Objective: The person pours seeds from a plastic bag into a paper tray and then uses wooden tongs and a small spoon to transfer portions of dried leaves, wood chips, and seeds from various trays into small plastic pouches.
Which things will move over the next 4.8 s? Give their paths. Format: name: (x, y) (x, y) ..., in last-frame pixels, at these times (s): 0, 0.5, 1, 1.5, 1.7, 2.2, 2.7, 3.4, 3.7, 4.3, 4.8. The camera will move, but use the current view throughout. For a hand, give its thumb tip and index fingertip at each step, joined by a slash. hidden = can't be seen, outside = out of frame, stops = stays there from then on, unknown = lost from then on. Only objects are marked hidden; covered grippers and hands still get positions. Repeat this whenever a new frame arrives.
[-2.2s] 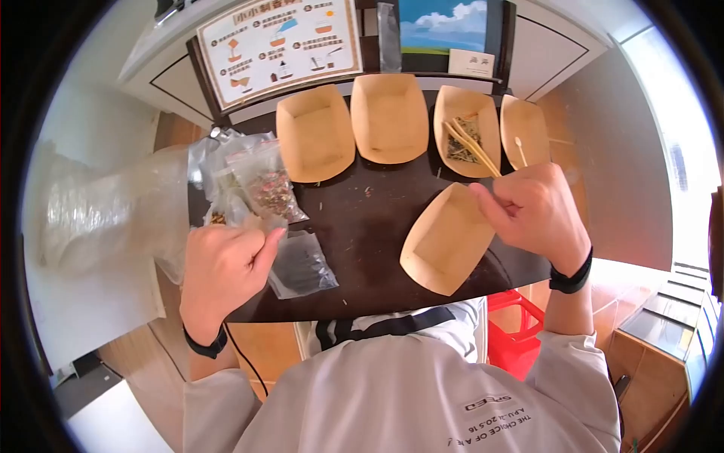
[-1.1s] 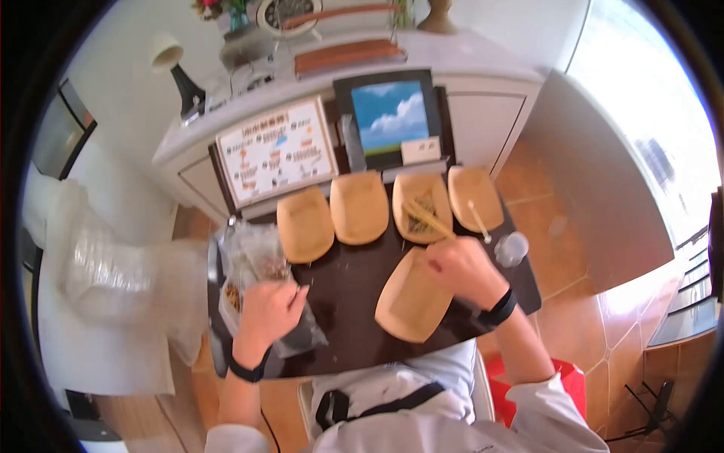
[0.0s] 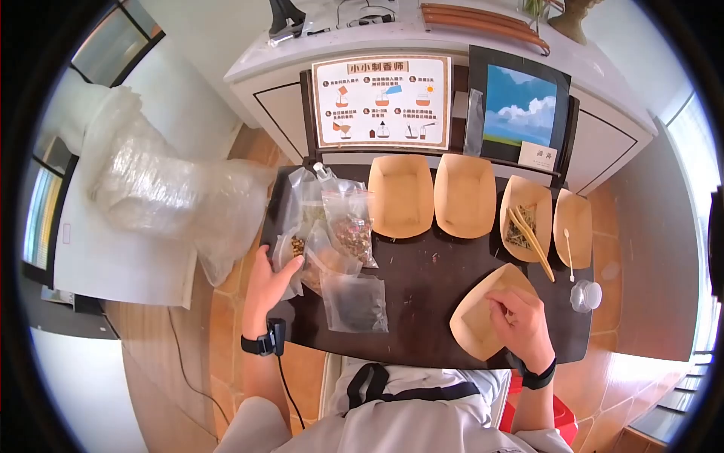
clear plastic bag of seeds: (293, 251) (256, 277) (399, 287) (459, 298) (462, 305) (435, 302) (428, 317) (444, 287) (456, 284) (463, 291) (459, 278)
brown paper tray: (490, 310) (494, 311) (464, 306) stops
left hand: (295, 259)/(265, 244) (246, 275)/(261, 263) (393, 285)/(406, 259) (454, 323)/(451, 266) (455, 332)/(443, 262) (418, 330)/(431, 271) (412, 290)/(419, 267) (440, 285)/(429, 252) (452, 290)/(447, 253) (455, 304)/(459, 268) (457, 293)/(452, 260)
right hand: (497, 305)/(493, 298) (543, 319)/(532, 299) (501, 336)/(508, 325) (482, 333)/(481, 314) (472, 332)/(479, 334) (453, 333)/(472, 342) (463, 340)/(474, 345) (506, 316)/(512, 304) (509, 316)/(514, 308) (508, 314)/(512, 310) (519, 315)/(522, 311)

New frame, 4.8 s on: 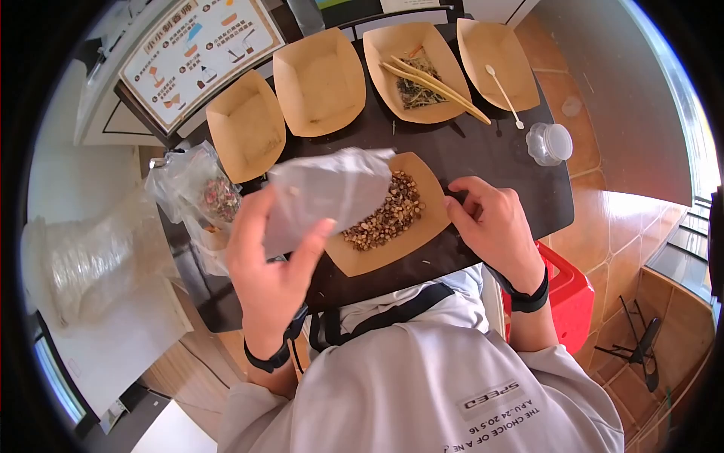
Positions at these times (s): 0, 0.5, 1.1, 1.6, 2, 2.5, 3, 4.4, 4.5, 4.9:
clear plastic bag of seeds: (328, 195) (336, 203) (363, 222) (385, 237) (357, 224) (174, 277) (186, 284) stops
wooden tongs: (437, 87) (437, 87) (437, 87) (437, 87) (437, 87) (437, 87) (437, 87) (484, 176) (480, 180) (471, 163)
clear plastic bag of dark dried leaves: (234, 268) (234, 268) (234, 268) (234, 268) (234, 268) (234, 268) (234, 268) (274, 229) (297, 194) (394, 81)
left hand: (325, 221)/(290, 185) (330, 222)/(311, 203) (303, 256)/(305, 205) (320, 295)/(320, 222) (309, 276)/(305, 238) (193, 313)/(194, 307) (204, 319)/(199, 325) (228, 226)/(233, 201) (241, 183)/(254, 164) (348, 61)/(349, 73)
right hand: (452, 202)/(457, 193) (399, 202)/(396, 163) (434, 192)/(425, 183) (441, 197)/(436, 189) (425, 199)/(416, 191) (378, 218)/(365, 206) (382, 225)/(375, 217) (535, 213)/(536, 209) (528, 217)/(530, 212) (476, 193)/(484, 186)

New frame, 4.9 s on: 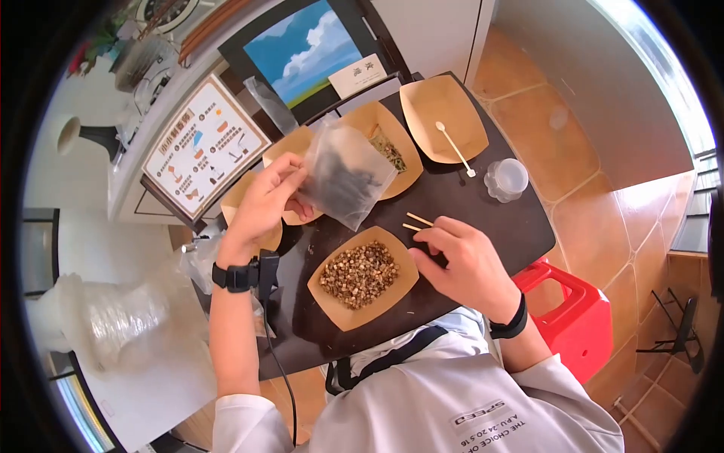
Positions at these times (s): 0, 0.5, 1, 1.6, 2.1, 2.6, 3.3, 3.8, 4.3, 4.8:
wooden tongs: (423, 224) (440, 229) (441, 229) (426, 242) stops
clear plastic bag of dark dried leaves: (344, 173) (351, 157) (334, 147) (350, 160) (372, 151) (378, 116) (271, 312) (285, 322) stops
clear plastic bag of wood chips: (245, 307) (245, 307) (245, 307) (245, 307) (245, 307) (245, 307) (245, 307) (245, 307) (244, 302) (291, 297)
left hand: (304, 169)/(310, 176) (327, 127)/(325, 135) (304, 114)/(282, 124) (306, 147)/(313, 157) (328, 134)/(303, 152) (263, 162)/(294, 185) (267, 339)/(256, 312) (255, 350)/(236, 344) (257, 322)/(205, 306) (316, 339)/(231, 292)
right hand: (417, 253)/(426, 244) (445, 254)/(450, 247) (450, 252)/(459, 251) (410, 224)/(414, 207) (406, 172)/(421, 132) (407, 152)/(407, 148) (289, 313)/(284, 285) (304, 344)/(307, 323) (312, 349)/(312, 338) (303, 338)/(279, 279)

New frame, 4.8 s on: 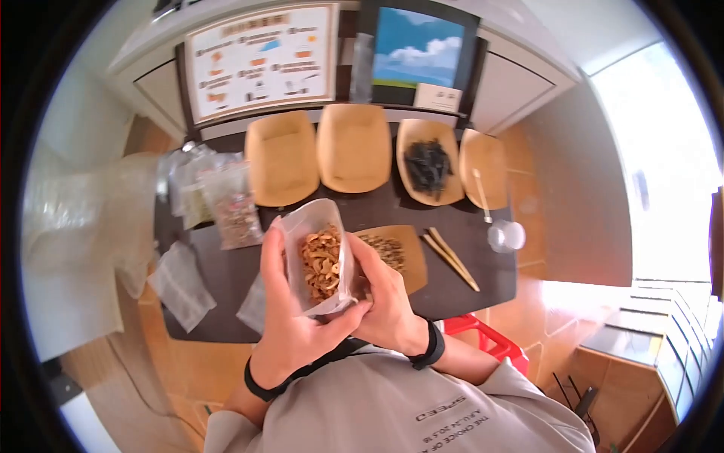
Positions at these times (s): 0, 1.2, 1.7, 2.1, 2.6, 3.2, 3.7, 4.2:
clear plastic bag of wood chips: (319, 258) (502, 173) (504, 171) (514, 165) (520, 160) (521, 159) (286, 267) (268, 279)
left hand: (361, 310)/(279, 222) (268, 310)/(268, 264) (258, 308)/(272, 265) (266, 310)/(276, 265) (261, 310)/(265, 267) (262, 300)/(258, 265) (272, 305)/(260, 261) (232, 280)/(208, 262)
right hand: (328, 306)/(343, 233) (522, 183)/(517, 158) (533, 178)/(519, 154) (545, 172)/(531, 148) (541, 172)/(534, 148) (540, 178)/(539, 164) (313, 291)/(312, 276) (304, 327)/(287, 313)

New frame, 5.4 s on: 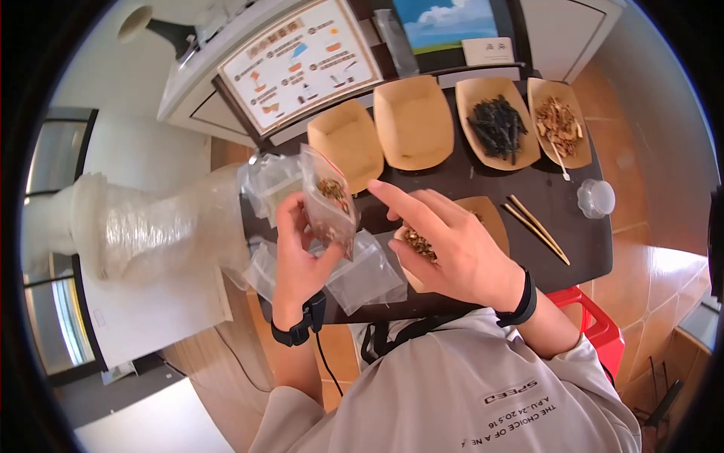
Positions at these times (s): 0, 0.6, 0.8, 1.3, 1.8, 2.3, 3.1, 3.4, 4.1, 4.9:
clear zip bag of dried flower petals: (329, 204) (380, 187) (372, 146) (394, 123) (398, 123) (363, 131) (381, 122) (400, 111) (414, 96) (410, 78)
left hand: (342, 238)/(308, 192) (369, 226)/(367, 177) (353, 173)/(352, 139) (367, 126)/(377, 88) (384, 110)/(395, 82) (327, 127)/(321, 127) (350, 103)/(347, 99) (380, 80)/(377, 75) (399, 60)/(392, 53) (389, 54)/(391, 48)
right hand: (405, 245)/(383, 194) (475, 209)/(470, 184) (512, 207)/(512, 187) (537, 225)/(539, 211) (540, 233)/(542, 218) (522, 235)/(521, 224) (519, 241)/(519, 229) (519, 245)/(519, 233) stops

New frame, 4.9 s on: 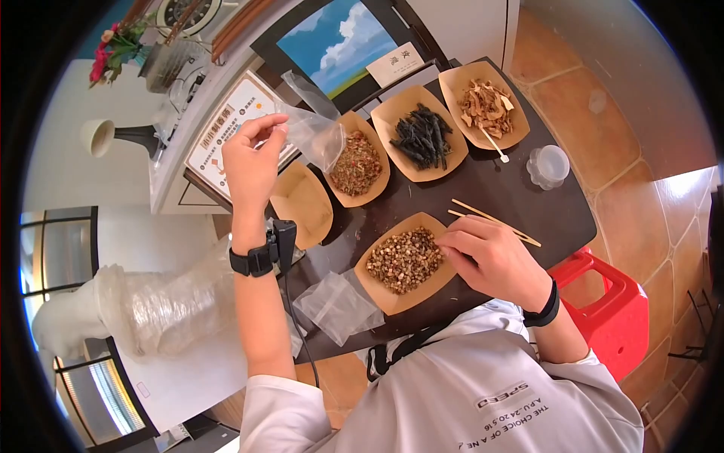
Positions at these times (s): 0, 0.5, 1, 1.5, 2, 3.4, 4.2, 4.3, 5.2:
clear zip bag of dried flower petals: (312, 136) (309, 136) (308, 143) (296, 167) (298, 267) (297, 191) (317, 154) (318, 152) (298, 214)
left hand: (281, 128)/(283, 120) (280, 136)/(278, 125) (272, 152)/(268, 141) (258, 200)/(248, 191) (279, 306)/(263, 298) (283, 228)/(295, 218) (278, 158)/(273, 153) (279, 154)/(274, 148) (264, 237)/(270, 234)
right hand: (453, 254)/(448, 243) (450, 254)/(445, 244) (442, 255)/(439, 246) (427, 233)/(422, 216) (342, 264)/(346, 244) (341, 169)/(340, 161) (386, 145)/(387, 142) (383, 144)/(379, 138) (329, 172)/(323, 160)

